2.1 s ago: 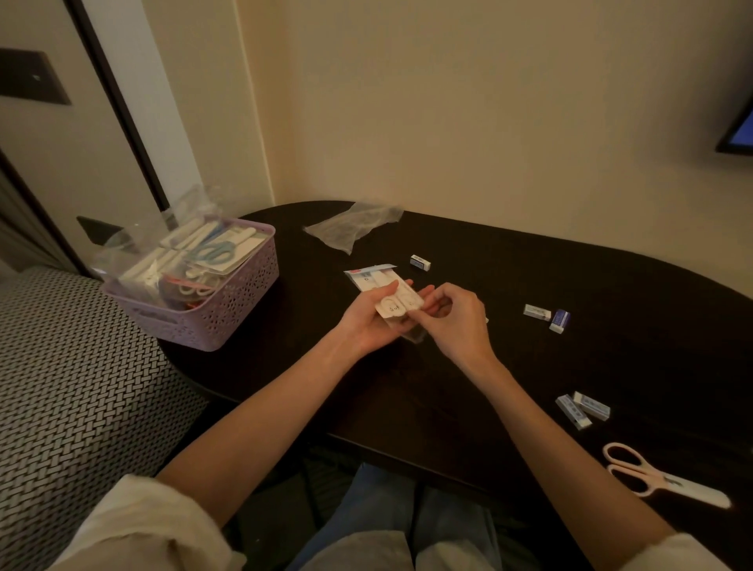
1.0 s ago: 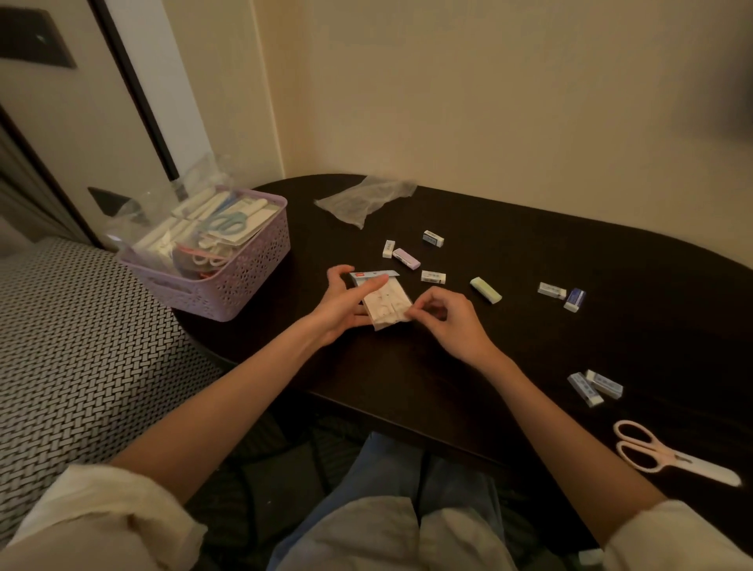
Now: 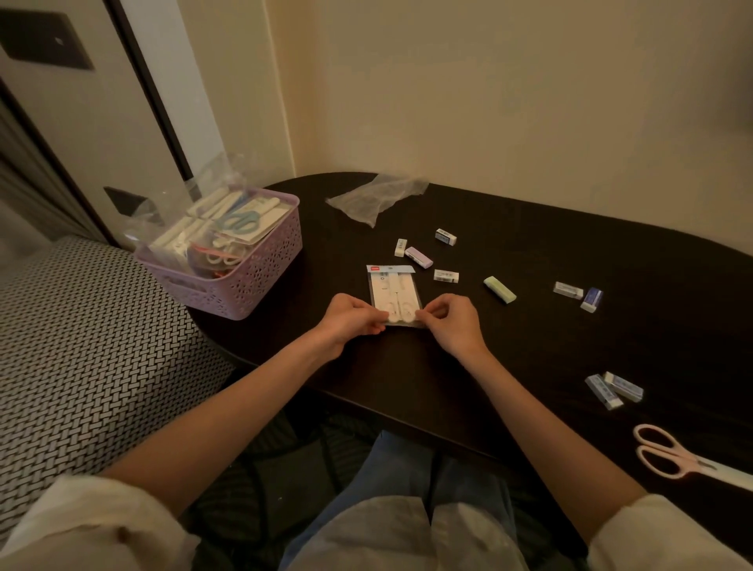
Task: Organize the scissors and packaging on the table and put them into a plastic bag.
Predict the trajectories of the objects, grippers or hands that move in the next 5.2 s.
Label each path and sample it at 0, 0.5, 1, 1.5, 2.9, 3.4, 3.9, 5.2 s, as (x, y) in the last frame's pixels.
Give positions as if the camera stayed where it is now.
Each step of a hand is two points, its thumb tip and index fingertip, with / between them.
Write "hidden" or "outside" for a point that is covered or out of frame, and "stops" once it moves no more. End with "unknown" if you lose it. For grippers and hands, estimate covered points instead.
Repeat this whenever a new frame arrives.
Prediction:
packet of white scissors: (394, 295) (391, 284) (361, 250) (297, 205) (251, 221) (258, 225) (259, 227) (269, 223)
left hand: (387, 317)/(385, 315) (376, 298)/(364, 284) (347, 268)/(354, 249) (274, 152)/(279, 153) (263, 181)/(255, 184) (266, 183)/(257, 175) (261, 195)/(260, 194) (273, 207)/(272, 211)
right hand: (418, 309)/(422, 306) (402, 299)/(400, 299) (375, 251)/(367, 250) (335, 183)/(321, 213) (305, 227)/(301, 227) (309, 230)/(305, 229) (310, 228)/(306, 228) (336, 226)/(332, 225)

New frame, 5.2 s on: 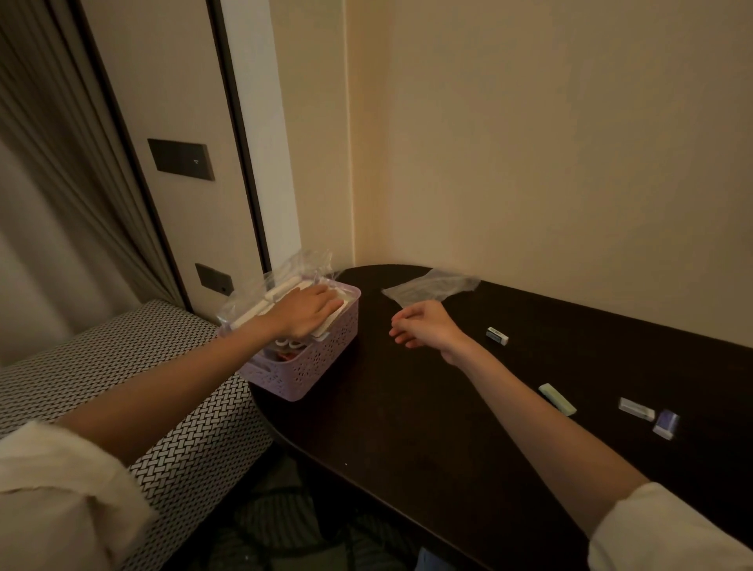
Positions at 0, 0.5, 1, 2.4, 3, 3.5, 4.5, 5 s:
packet of white scissors: (333, 313) (316, 313) stops
pink scissors: hidden hidden outside outside outside outside outside (626, 416)
clear sleeve with white card: hidden hidden outside (727, 491) (698, 444) (639, 457) (579, 437) (519, 368)
left hand: (339, 300)/(336, 301) (414, 321)/(413, 303) (604, 391)/(600, 361) (632, 442)/(635, 419) (639, 417)/(622, 417) (596, 428)/(593, 420) (544, 410)/(540, 398) (485, 356)/(482, 341)
right hand: (394, 322)/(390, 320) (490, 336)/(493, 325) (715, 452)/(747, 437) (705, 493)/outside (694, 435)/(704, 418) (736, 509)/(730, 496) (695, 533)/(700, 500) (637, 392)/(621, 388)

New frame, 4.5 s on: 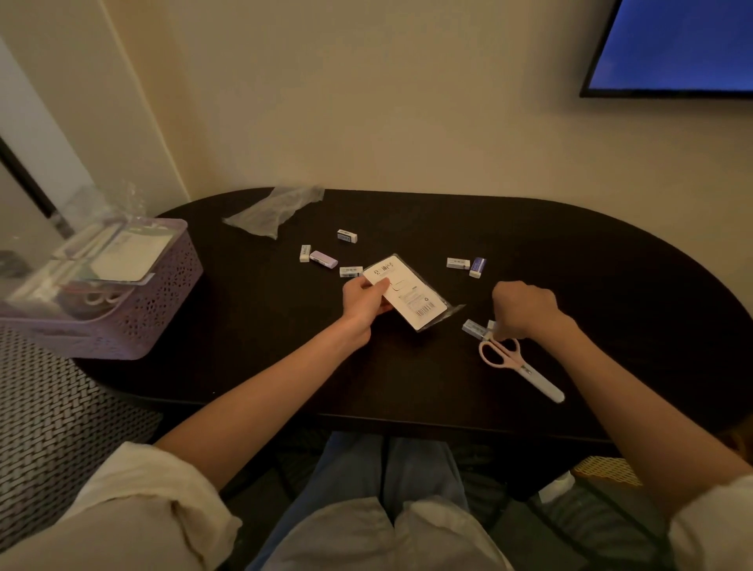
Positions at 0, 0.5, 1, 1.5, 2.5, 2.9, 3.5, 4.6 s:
pink scissors: (516, 363) (439, 265) (383, 241) (360, 252) (332, 183) (326, 233) (324, 263) hidden
clear sleeve with white card: (407, 292) (346, 248) (317, 239) (292, 222) (265, 249) (268, 248) (294, 249) (308, 248)
left hand: (386, 283)/(384, 275) (324, 250)/(321, 237) (302, 249)/(302, 242) (275, 203)/(309, 204) (267, 221)/(282, 232) (270, 218)/(289, 231) (298, 221)/(321, 235) (326, 228)/(342, 235)
right hand: (492, 333)/(494, 310) (445, 244)/(435, 244) (361, 253)/(357, 253) (331, 258)/(329, 259) (351, 182)/(332, 175) (329, 230)/(316, 233) (330, 268)/(310, 254) (334, 263)/(337, 255)

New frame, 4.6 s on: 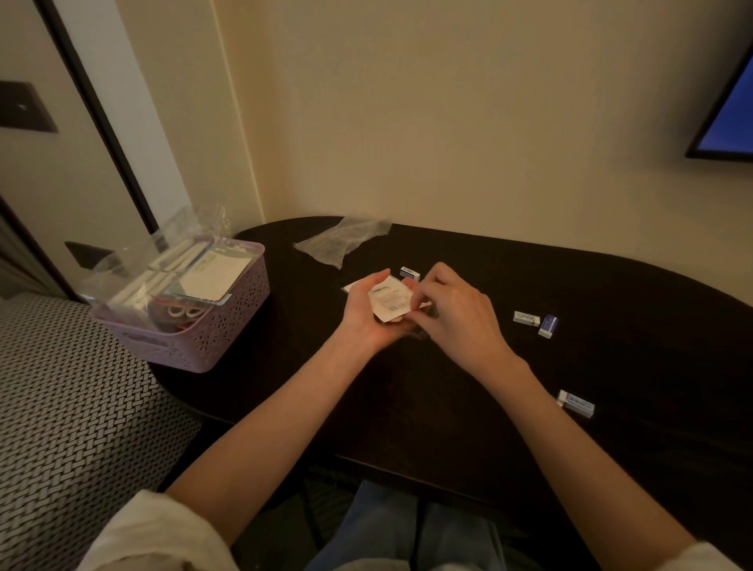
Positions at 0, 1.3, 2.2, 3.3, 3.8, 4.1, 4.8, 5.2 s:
clear sleeve with white card: (386, 298) (379, 304) (261, 242) (227, 271) (224, 270) (222, 268) (224, 266) (223, 261)
left hand: (399, 273)/(413, 280) (389, 295)/(408, 290) (262, 273)/(253, 263) (200, 269)/(194, 261) (192, 305)/(208, 264) (188, 294)/(202, 268) (189, 291)/(203, 250) (187, 281)/(214, 256)
right hand: (405, 311)/(409, 302) (404, 311)/(430, 295) (275, 234)/(282, 230) (230, 272)/(232, 258) (246, 283)/(237, 265) (221, 291)/(226, 264) (242, 275)/(239, 256) (230, 280)/(220, 268)

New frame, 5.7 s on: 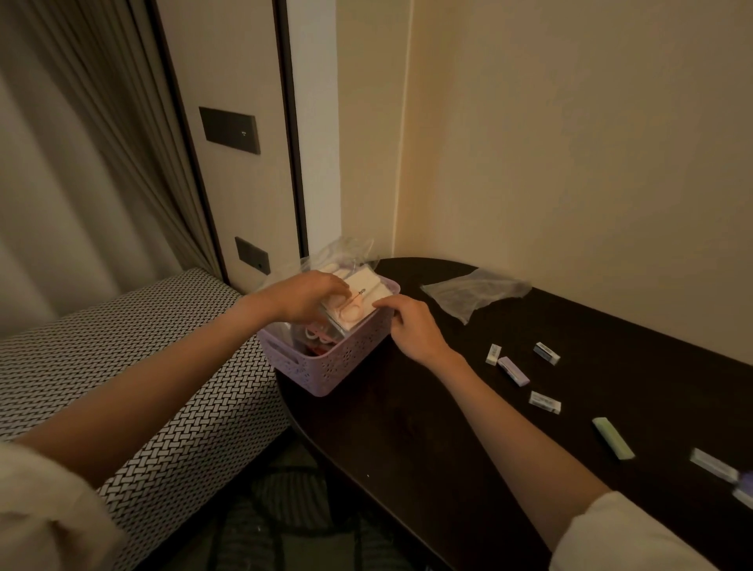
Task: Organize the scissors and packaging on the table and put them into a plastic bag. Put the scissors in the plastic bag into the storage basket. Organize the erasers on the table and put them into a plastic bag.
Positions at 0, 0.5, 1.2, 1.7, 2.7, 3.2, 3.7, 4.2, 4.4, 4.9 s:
clear plastic bag: (474, 292) (474, 292) (481, 285) (511, 296) (492, 368) (472, 362) (465, 346) (463, 332) (462, 328) (448, 324)
left hand: (331, 317)/(353, 287) (375, 279)/(382, 257) (483, 314)/(476, 296) (468, 304)/(468, 301) (494, 395)/(482, 356) (481, 346)/(489, 351) (460, 324)/(468, 331) (458, 311)/(468, 319) (455, 307)/(465, 312) (441, 300)/(451, 304)
right hand: (397, 317)/(375, 301) (442, 325)/(440, 299) (547, 340)/(556, 330) (572, 331)/(594, 318) (513, 372)/(505, 359) (513, 372)/(506, 362) (520, 396)/(537, 375) (502, 356)/(513, 348) (501, 363)/(512, 346) (483, 344)/(488, 334)

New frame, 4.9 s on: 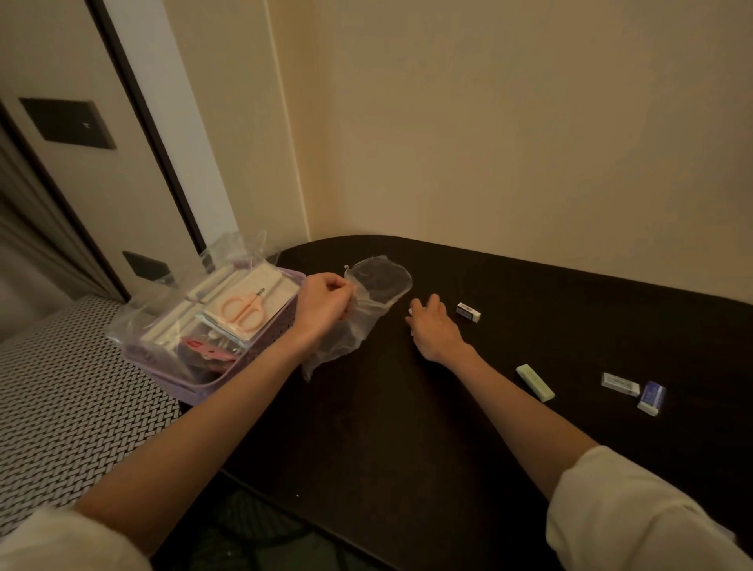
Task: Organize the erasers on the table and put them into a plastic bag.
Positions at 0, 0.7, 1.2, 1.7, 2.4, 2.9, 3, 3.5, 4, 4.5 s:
clear plastic bag: (360, 308) (376, 314) (378, 319) (399, 337) (395, 368) (404, 371) (413, 379) (432, 392) (429, 393) (439, 393)
small white eraser: (412, 312) (461, 290) (461, 298) (436, 309) hidden hidden hidden hidden hidden hidden
white eraser with dark-striped sleeve: (468, 312) (468, 312) (464, 306) (435, 329) hidden hidden hidden hidden hidden hidden
long eraser with blue sleeve: (707, 526) (707, 526) (707, 526) (707, 526) (707, 526) (707, 526) (707, 526) (690, 517) (659, 496) (596, 404)
long eraser with blue sleeve: (659, 512) (659, 512) (659, 512) (659, 512) (659, 512) (659, 512) (659, 512) (659, 512) (650, 508) (602, 419)
left hand: (348, 283)/(359, 287) (368, 290)/(378, 293) (372, 296)/(382, 300) (399, 311)/(408, 312) (418, 326)/(422, 332) (467, 359)/(475, 369) (483, 372)/(491, 382) (517, 399)/(524, 405) (511, 393)/(516, 399) (491, 375)/(495, 382)
right hand: (406, 317)/(411, 306) (461, 292)/(455, 283) (462, 310)/(455, 294) (426, 323)/(415, 310) (431, 339)/(415, 343) (568, 348)/(550, 344) (595, 384)/(580, 378) (687, 520)/(664, 486) (653, 506)/(627, 470) (602, 400)/(584, 384)

